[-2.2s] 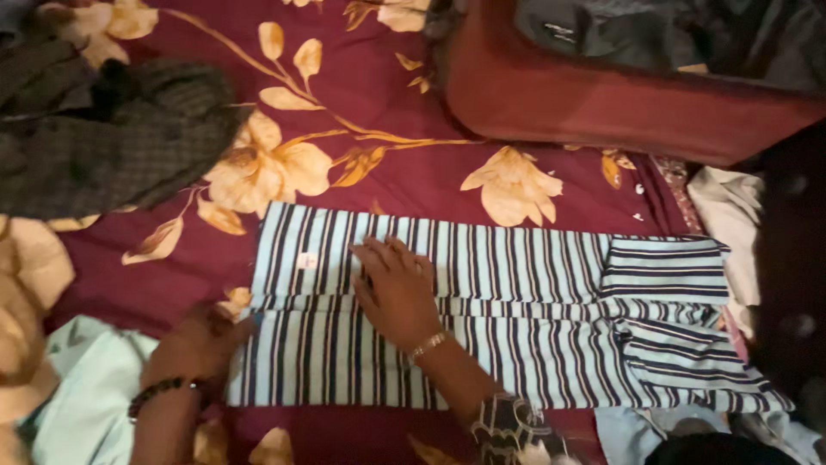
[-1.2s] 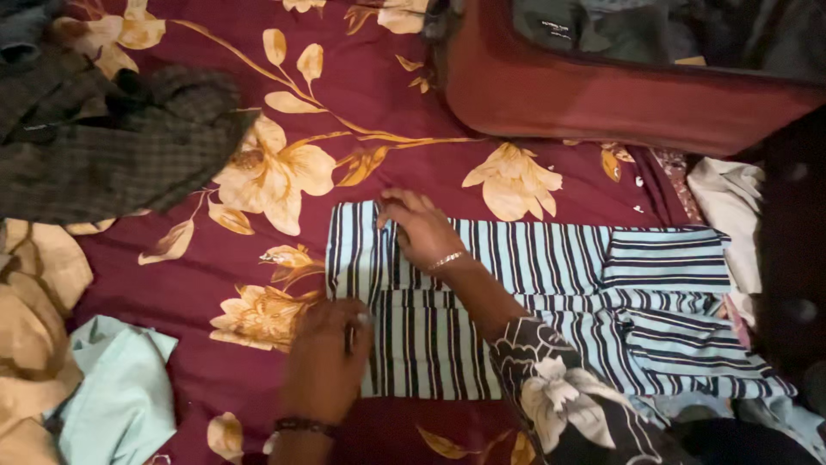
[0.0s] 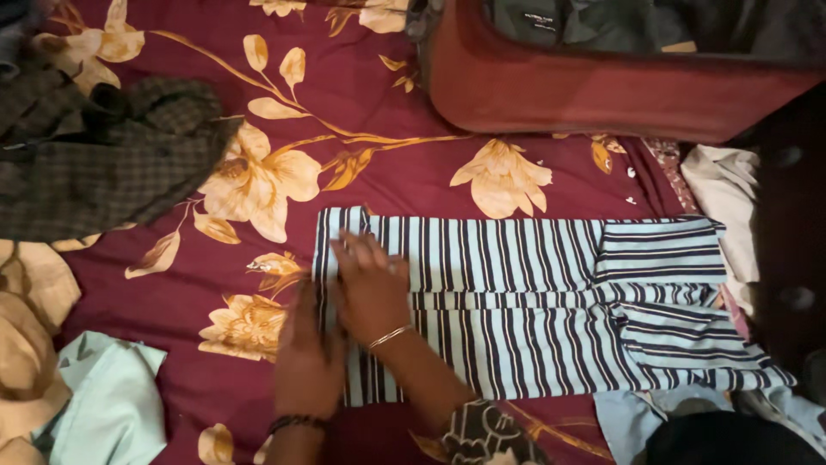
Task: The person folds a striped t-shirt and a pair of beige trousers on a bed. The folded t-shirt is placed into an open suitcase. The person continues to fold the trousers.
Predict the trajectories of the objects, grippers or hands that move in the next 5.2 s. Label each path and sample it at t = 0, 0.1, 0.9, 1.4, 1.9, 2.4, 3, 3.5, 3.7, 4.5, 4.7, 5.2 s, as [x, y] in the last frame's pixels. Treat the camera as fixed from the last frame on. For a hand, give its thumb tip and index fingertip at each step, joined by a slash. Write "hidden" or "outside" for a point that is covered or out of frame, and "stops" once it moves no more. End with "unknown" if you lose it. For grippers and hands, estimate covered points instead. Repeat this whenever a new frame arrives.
light blue and navy striped t-shirt: [527, 305] [525, 305] [576, 303] [584, 301] [577, 298] [576, 302] [528, 294] [463, 296] [468, 298] [520, 292] [562, 273] [567, 283]
left hand: [341, 330]/[314, 286] [328, 331]/[298, 288] [478, 378]/[463, 310] [579, 377]/[568, 336] [470, 288]/[431, 262] [466, 278]/[442, 270] [408, 265]/[390, 246] [334, 274]/[310, 262] [331, 298]/[307, 272] [459, 341]/[421, 243] [553, 365]/[563, 282] [559, 375]/[580, 329]
right hand: [330, 286]/[333, 242] [313, 294]/[323, 252] [464, 263]/[459, 227] [551, 277]/[552, 256] [569, 333]/[575, 285] [693, 299]/[708, 280] [505, 289]/[514, 251] [442, 306]/[452, 263] [423, 280]/[435, 243] [413, 252]/[404, 243] [527, 252]/[518, 245] [615, 307]/[605, 279]

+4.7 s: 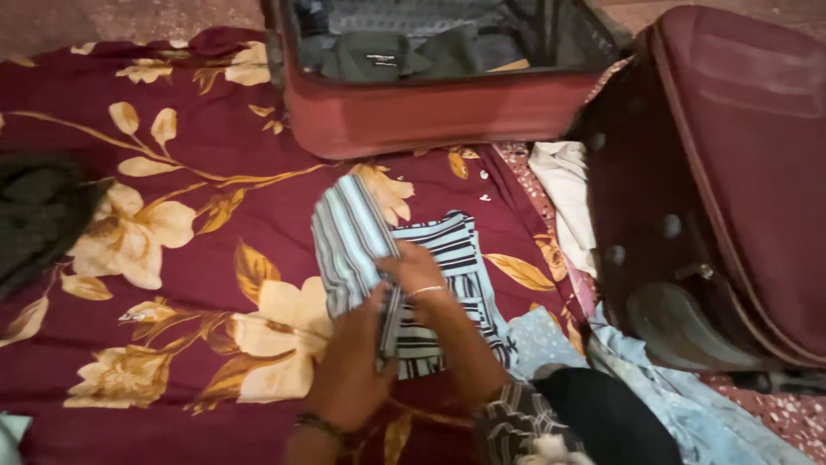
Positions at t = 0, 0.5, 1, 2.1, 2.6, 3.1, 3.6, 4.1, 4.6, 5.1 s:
light blue and navy striped t-shirt: [400, 278] [426, 286] [426, 291] [424, 301] [403, 304] [405, 306] [397, 314] [347, 246] [344, 300] [338, 299]
left hand: [390, 360]/[380, 285] [426, 371]/[438, 325] [416, 373]/[420, 349] [378, 323]/[349, 306] [354, 329]/[340, 290] [358, 359]/[340, 332] [342, 356]/[327, 325] [254, 291]/[247, 267] [253, 401]/[286, 365] [278, 335]/[255, 320]
right hand: [379, 265]/[374, 260] [471, 299]/[466, 277] [475, 305]/[473, 283] [467, 267]/[483, 256] [451, 283]/[456, 281] [446, 277]/[467, 240] [394, 267]/[402, 230] [415, 221]/[406, 199] [446, 313]/[415, 297] [410, 298]/[411, 274]

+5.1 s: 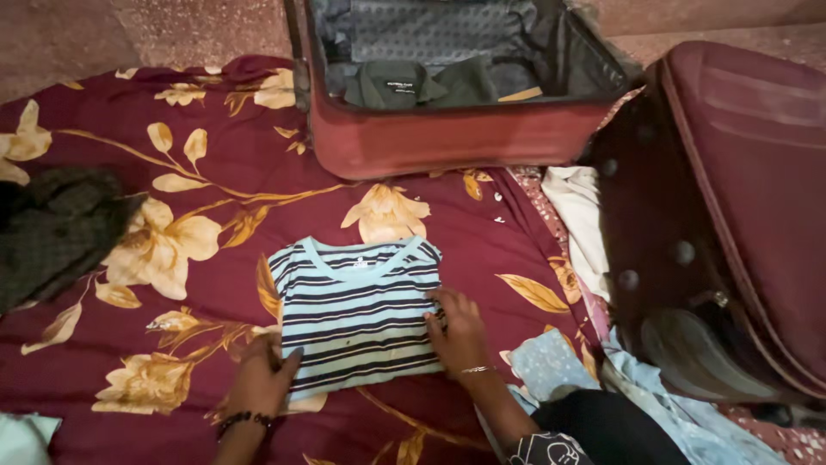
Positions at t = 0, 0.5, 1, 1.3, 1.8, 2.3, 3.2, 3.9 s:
left hand: [300, 347]/[279, 331] [290, 287]/[278, 282] [292, 273]/[279, 262] [289, 268]/[293, 262] [281, 271]/[286, 267] [320, 249]/[308, 228] [420, 227]/[406, 227] [289, 267]/[282, 267]
right hand: [429, 315]/[430, 292] [426, 263]/[438, 245] [436, 240]/[437, 240] [432, 234]/[434, 231] [438, 238]/[436, 241] [447, 264]/[448, 284] [446, 288]/[447, 299] [438, 250]/[436, 257]

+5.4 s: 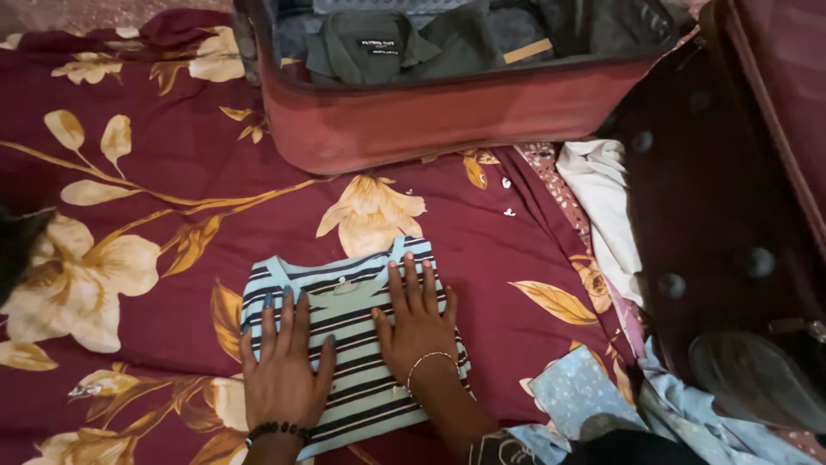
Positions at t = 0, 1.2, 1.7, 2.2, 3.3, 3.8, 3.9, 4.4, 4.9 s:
left hand: [330, 340]/[299, 292] [296, 392]/[302, 339] [304, 394]/[297, 339] [308, 397]/[301, 342] [336, 347]/[298, 305] stops
right hand: [380, 308]/[396, 261] [290, 402]/[309, 335] [475, 338]/[504, 295] [437, 337]/[464, 293] [351, 367]/[362, 317] [346, 374]/[354, 319] [360, 377]/[358, 320] [343, 356]/[352, 298] [469, 295]/[482, 263]

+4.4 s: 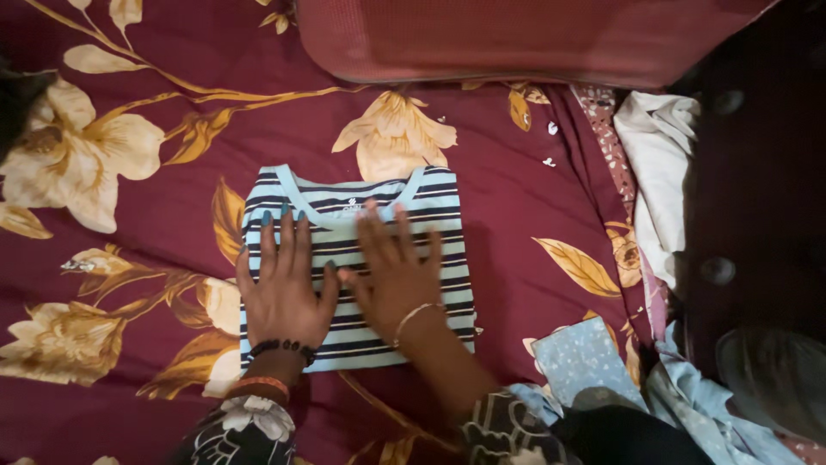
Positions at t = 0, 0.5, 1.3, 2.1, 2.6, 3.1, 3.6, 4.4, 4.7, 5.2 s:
light blue and navy striped t-shirt: [356, 271] [356, 271] [354, 269] [371, 311] [368, 326] [369, 334] [364, 334] [362, 332] [365, 333] [374, 335]
left hand: [331, 267]/[299, 216] [332, 264]/[302, 214] [270, 256]/[250, 258] [278, 322]/[263, 300] [257, 297]/[259, 284] [263, 286]/[268, 269] [269, 282]/[263, 259] [287, 292]/[285, 273] [278, 292]/[277, 287] [287, 299]/[273, 273]
right hand: [343, 271]/[361, 214] [487, 232]/[507, 201] [448, 255]/[452, 274] [464, 316]/[476, 300] [327, 236]/[330, 219] [309, 204]/[308, 202] [276, 215]/[285, 212] [263, 209]/[283, 200] [258, 210]/[276, 200] [255, 222]/[263, 208]

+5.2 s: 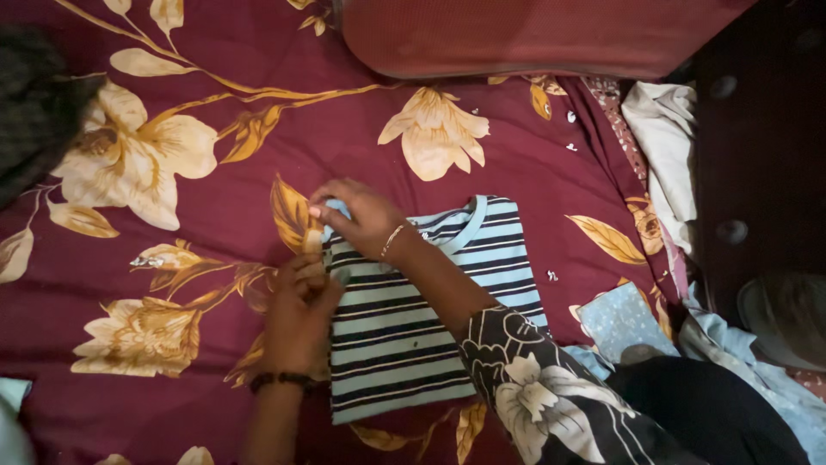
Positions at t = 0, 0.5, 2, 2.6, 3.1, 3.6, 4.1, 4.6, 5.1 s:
light blue and navy striped t-shirt: [429, 307] [424, 310] [424, 310] [436, 286] [428, 243] [399, 245] [399, 234] [397, 240] [444, 228]
left hand: [336, 283]/[318, 261] [354, 278]/[340, 234] [318, 383]/[358, 320] [348, 358]/[350, 305] [291, 212]/[289, 193] [324, 196]/[288, 159] [384, 278]/[365, 223] [336, 248]/[303, 248] [398, 222]/[364, 196]
right hand: [312, 209]/[314, 197] [350, 288]/[352, 228] [505, 372]/[478, 300] [536, 313]/[516, 280] [561, 194]/[551, 159] [469, 187]/[481, 161] [469, 244]/[479, 202] [470, 241]/[480, 237] [449, 226]/[441, 201]

